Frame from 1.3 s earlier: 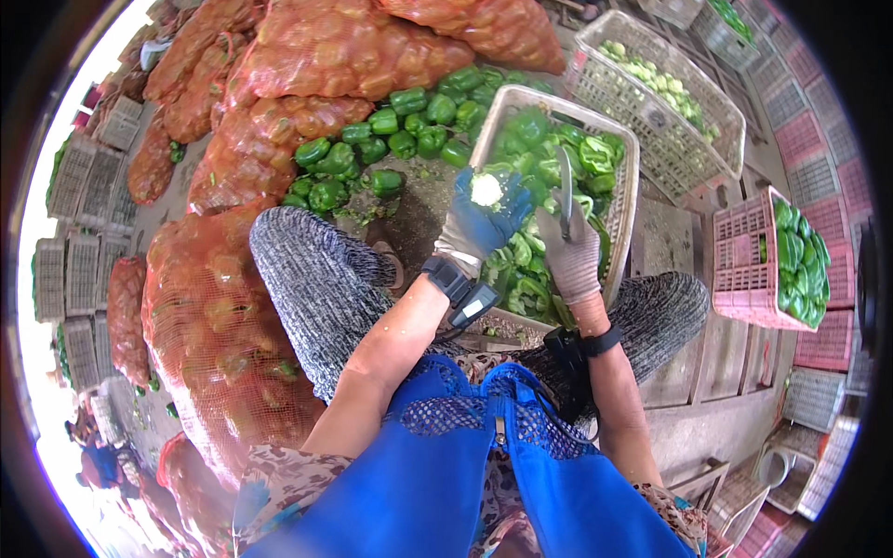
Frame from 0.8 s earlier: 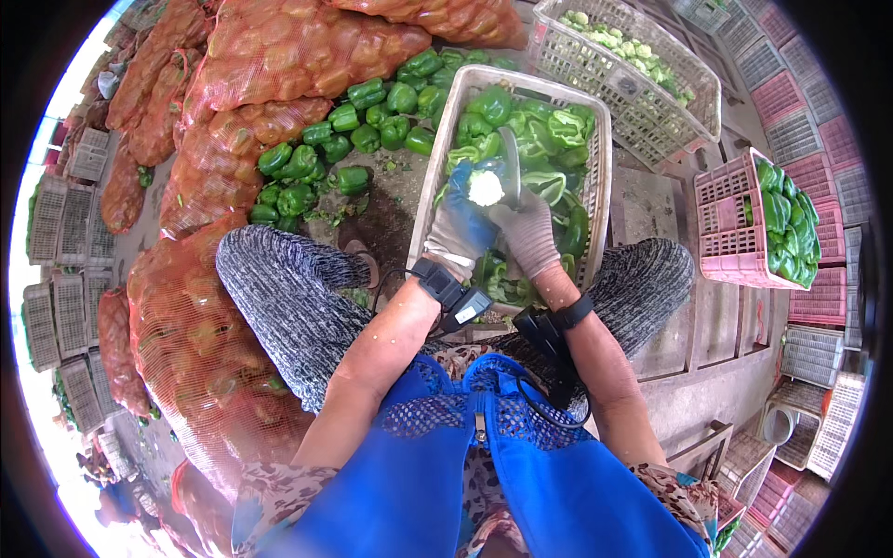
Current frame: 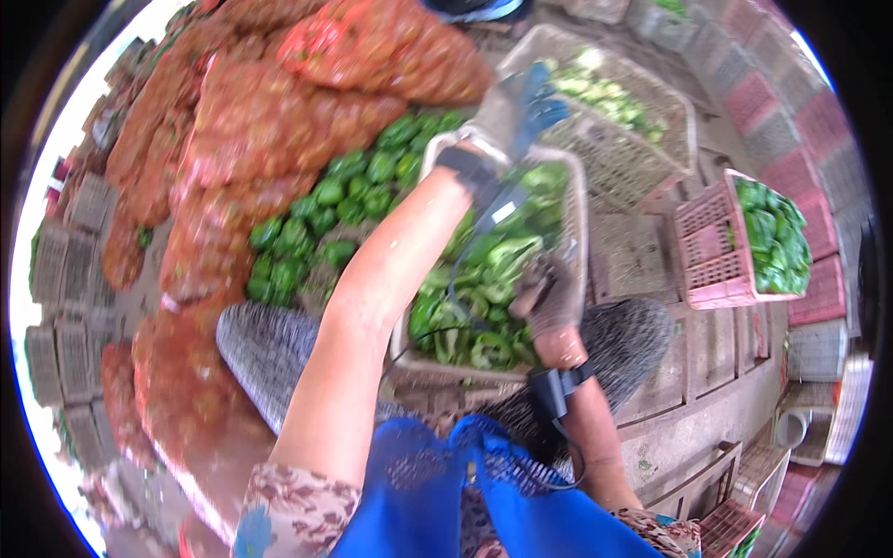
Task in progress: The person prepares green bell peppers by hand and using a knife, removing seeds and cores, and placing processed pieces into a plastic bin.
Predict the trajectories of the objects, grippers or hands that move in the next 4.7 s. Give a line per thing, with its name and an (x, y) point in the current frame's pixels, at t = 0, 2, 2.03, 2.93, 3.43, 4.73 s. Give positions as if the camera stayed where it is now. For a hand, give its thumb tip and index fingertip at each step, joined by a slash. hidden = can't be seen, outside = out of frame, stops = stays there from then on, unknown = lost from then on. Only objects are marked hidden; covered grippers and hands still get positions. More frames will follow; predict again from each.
curved knife: (547, 283) (587, 261) (603, 278) (588, 320) (580, 340) (562, 340)
green bell pepper: (339, 254) (594, 347) (610, 376) (533, 499) (543, 526) (457, 337)
left hand: (535, 81)/(542, 83) (544, 326)/(512, 205) (548, 343)/(526, 218) (508, 438)/(556, 366) (522, 422)/(540, 357) (488, 311)/(481, 251)
right hand: (552, 254)/(541, 258) (597, 271)/(561, 301) (604, 285)/(570, 313) (548, 341)/(528, 354) (557, 357)/(532, 341) (518, 379)/(533, 347)

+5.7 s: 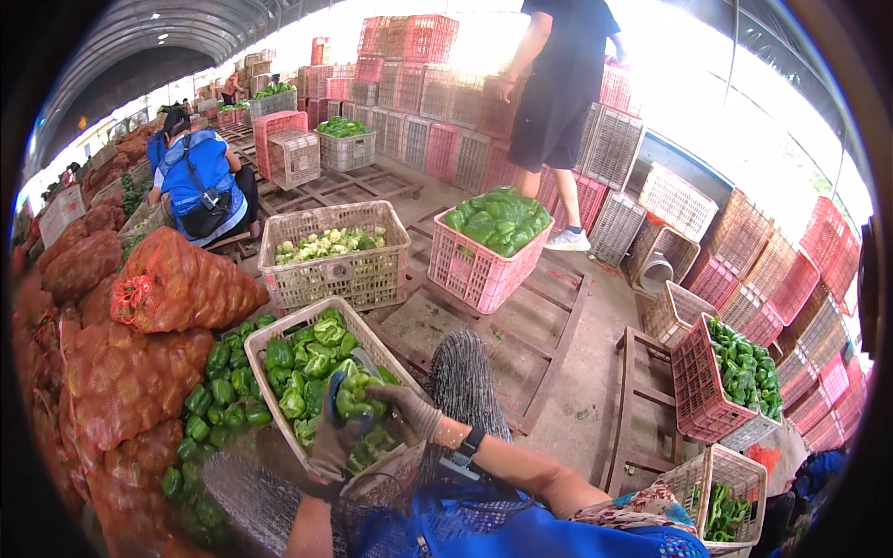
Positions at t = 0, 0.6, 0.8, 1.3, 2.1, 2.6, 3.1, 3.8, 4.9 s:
curved knife: (367, 365) (354, 372) (352, 368) (347, 359) (353, 369) (350, 370) (357, 363) hidden (366, 376)
green bell pepper: (359, 395) (347, 402) (357, 400) (367, 391) (339, 386) (339, 385) (341, 391) (323, 402) (322, 418)
left hand: (373, 416)/(344, 377) (362, 431)/(354, 401) (352, 431)/(355, 409) (319, 395)/(332, 380) (334, 394)/(333, 387) (334, 396)/(338, 391) (333, 407)/(334, 396) (334, 408)/(326, 393) (323, 416)/(320, 409)
right hand: (372, 393)/(364, 397) (359, 399)/(359, 403) (362, 389)/(353, 389) (376, 373)/(358, 385) (346, 399)/(349, 373) (346, 398)/(340, 386) (366, 394)/(359, 391) (338, 395)/(346, 374) (363, 391)/(365, 400)

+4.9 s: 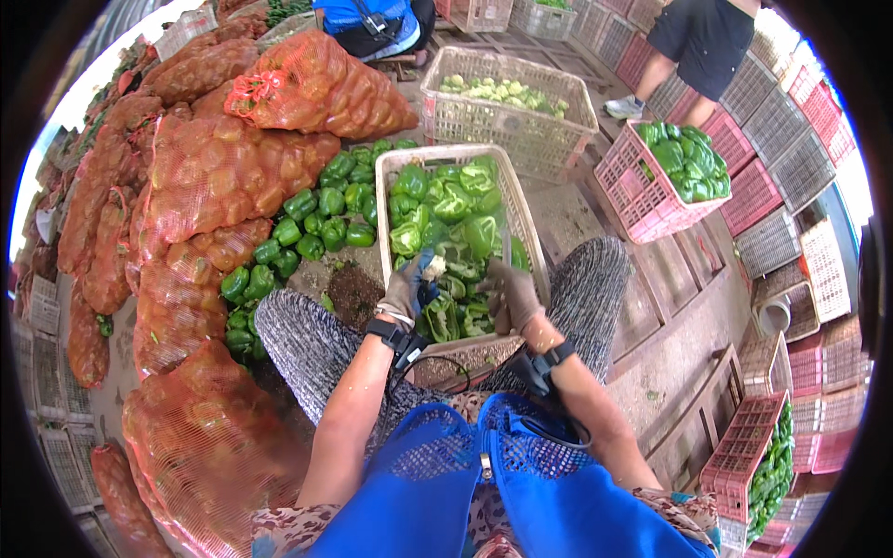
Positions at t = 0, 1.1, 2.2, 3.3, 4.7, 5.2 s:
curved knife: (505, 244) (448, 308) (424, 258) (449, 233) (348, 124) (369, 216)
green bell pepper: (260, 280) (262, 271) (264, 254) (430, 295) (338, 324) (324, 317)
left hand: (436, 265)/(435, 256) (290, 294)/(282, 296) (275, 265)/(276, 263) (428, 282)/(400, 255) (356, 271)/(333, 257) (348, 275)/(322, 266)
right hand: (495, 259)/(490, 268) (460, 328)/(454, 336) (433, 287)/(426, 286) (453, 268)/(448, 278) (386, 156)/(361, 125) (404, 246)/(381, 219)

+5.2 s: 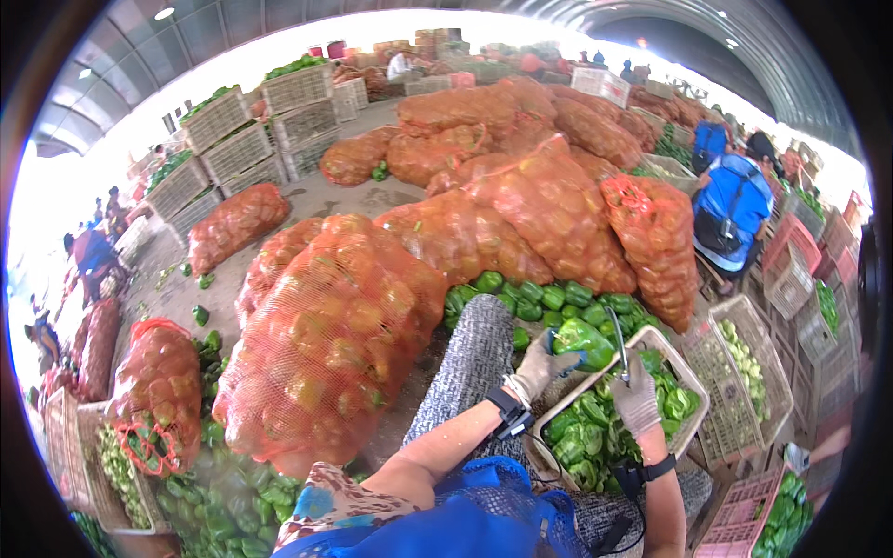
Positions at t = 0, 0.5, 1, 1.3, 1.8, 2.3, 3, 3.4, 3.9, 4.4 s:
curved knife: (618, 342) (623, 368) (647, 376) (633, 379) (628, 370) (654, 395) (655, 410) (656, 407) (682, 424) (686, 399)
green bell pepper: (582, 345) (599, 368) (622, 360) (619, 363) (629, 390) (627, 389) (609, 413) (606, 409) (620, 406) (604, 376)
left hand: (574, 355)/(567, 334) (592, 378)/(591, 353) (614, 380)/(615, 345) (610, 385)/(610, 347) (613, 405)/(624, 369) (616, 397)/(623, 375) (609, 423)/(607, 389) (605, 418)/(608, 394) (619, 394)/(635, 387) (607, 353)/(612, 365)
right hand: (614, 377)/(621, 351) (612, 406)/(634, 377) (628, 414)/(652, 387) (622, 417)/(648, 385) (615, 419)/(637, 399) (646, 414)/(631, 416) (619, 424)/(629, 421) (623, 415)/(629, 415) (668, 428)/(659, 424) (661, 397)/(679, 387)

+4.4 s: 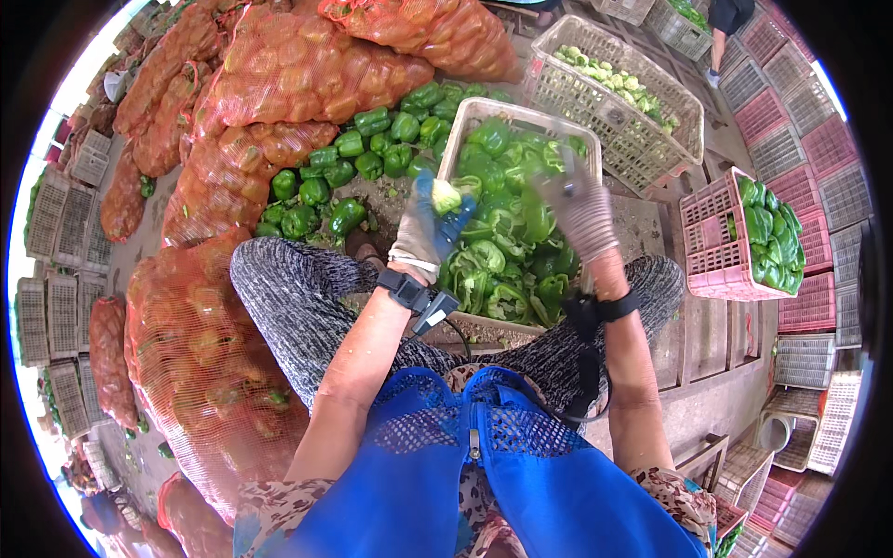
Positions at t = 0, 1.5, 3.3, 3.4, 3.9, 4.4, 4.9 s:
curved knife: (569, 167) (530, 168) (528, 170) (543, 173) (628, 183) (640, 193) (607, 190)
green bell pepper: (445, 197) (456, 205) (487, 220) (511, 213) (597, 193) (615, 202) (582, 205)
left hand: (428, 172)/(446, 178) (452, 186)/(463, 185) (473, 199)/(478, 191) (480, 198)/(486, 186) (509, 227)/(509, 203) (539, 255)/(532, 212) (536, 264)/(534, 239)
right hand: (533, 182)/(551, 156) (520, 192)/(505, 187) (501, 208)/(504, 192) (536, 185)/(526, 192) (619, 184)/(596, 186) (633, 195)/(609, 194) (603, 194)/(582, 196)

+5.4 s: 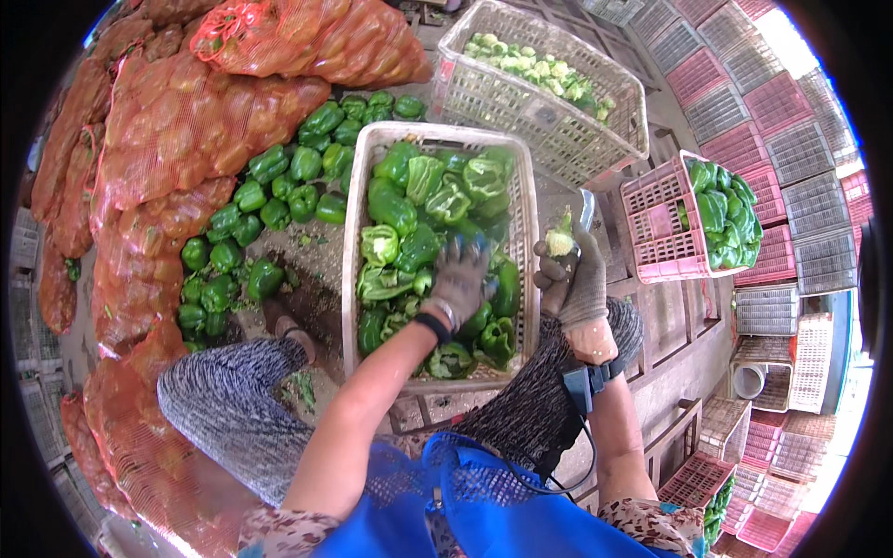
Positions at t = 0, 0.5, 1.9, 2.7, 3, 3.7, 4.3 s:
curved knife: (586, 212) (641, 112) (383, 234) (387, 213) (401, 204) (454, 231) (427, 228)
green bell pepper: (560, 240) (606, 117) hidden hidden hidden hidden hidden
green bell pepper: (264, 279) (264, 279) (298, 287) (347, 211) (369, 207) (401, 235) (399, 233)
left hand: (491, 283)/(482, 243) (501, 305)/(505, 275) (293, 296)/(278, 289) (365, 241)/(320, 214) (389, 241)/(344, 214) (403, 261)/(383, 209) (405, 251)/(362, 222)
right hand: (577, 221)/(551, 228) (634, 103)/(617, 109) (384, 266)/(386, 275) (406, 266)/(415, 205) (418, 261)/(440, 199) (473, 247)/(450, 264) (428, 271)/(439, 237)

